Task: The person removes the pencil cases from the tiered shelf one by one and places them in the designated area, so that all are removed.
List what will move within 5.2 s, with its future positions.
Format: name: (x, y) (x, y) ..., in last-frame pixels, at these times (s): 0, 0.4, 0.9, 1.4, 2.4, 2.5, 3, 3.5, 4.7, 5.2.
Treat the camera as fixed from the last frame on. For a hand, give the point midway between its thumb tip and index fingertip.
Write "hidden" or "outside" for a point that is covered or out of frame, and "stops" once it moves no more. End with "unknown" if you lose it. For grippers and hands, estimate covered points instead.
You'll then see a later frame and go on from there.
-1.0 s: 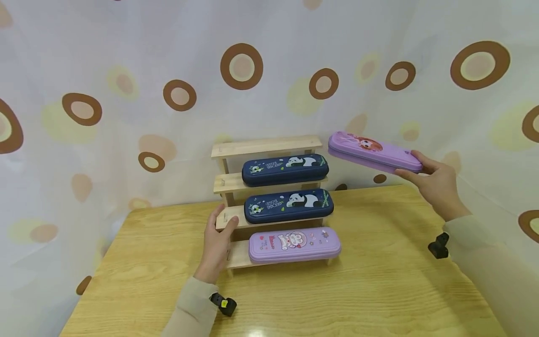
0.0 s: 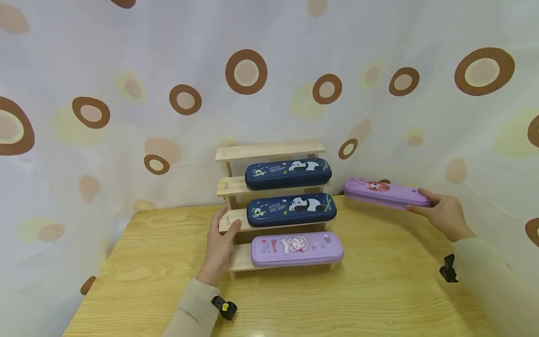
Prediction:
purple pencil case with red-haired girl: (387, 194) (383, 202) (382, 207) (382, 209) stops
right hand: (413, 196) (409, 202) (409, 210) (409, 213) (414, 206) (412, 205) (397, 197) (380, 189) (333, 170) (323, 167)

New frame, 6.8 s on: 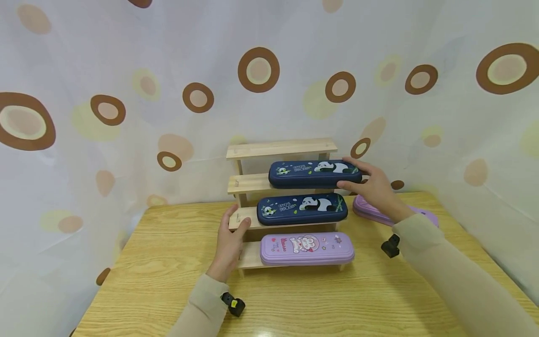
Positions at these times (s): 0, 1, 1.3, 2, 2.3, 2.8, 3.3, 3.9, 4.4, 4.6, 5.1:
navy panda pencil case: (316, 174) (359, 179) (375, 181) (405, 194) (404, 205) (400, 217) (398, 221) (396, 227) (395, 230) stops
right hand: (344, 169) (392, 178) (409, 182) (438, 197) (437, 206) (431, 216) (427, 220) (424, 226) stops

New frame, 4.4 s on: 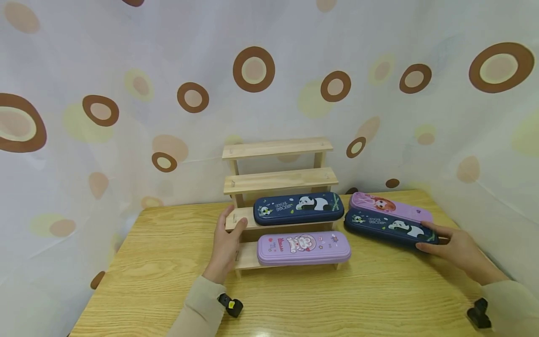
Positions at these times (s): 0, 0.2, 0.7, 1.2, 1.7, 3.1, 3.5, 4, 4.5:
right hand: (419, 230) (419, 231) (420, 228) (414, 221) (397, 220) (350, 205) (339, 202) (331, 202) (327, 203)

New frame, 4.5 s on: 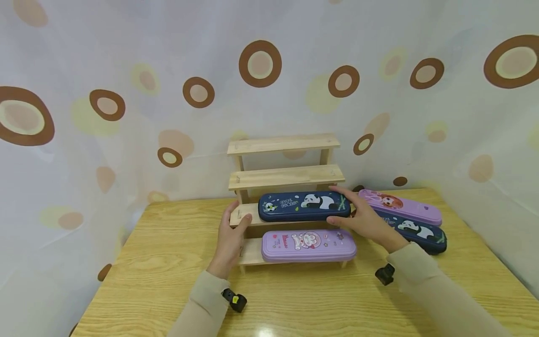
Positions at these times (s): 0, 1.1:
navy panda pencil case: (305, 206) (330, 207)
right hand: (333, 201) (359, 204)

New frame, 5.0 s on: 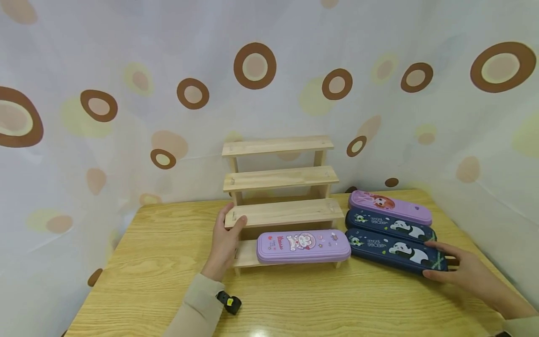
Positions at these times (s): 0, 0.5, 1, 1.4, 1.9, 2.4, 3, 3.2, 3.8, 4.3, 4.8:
right hand: (425, 253) (426, 256) (424, 246) (407, 242) (384, 241) (366, 239) (349, 237) (344, 238) (333, 239) (326, 243) (323, 246)

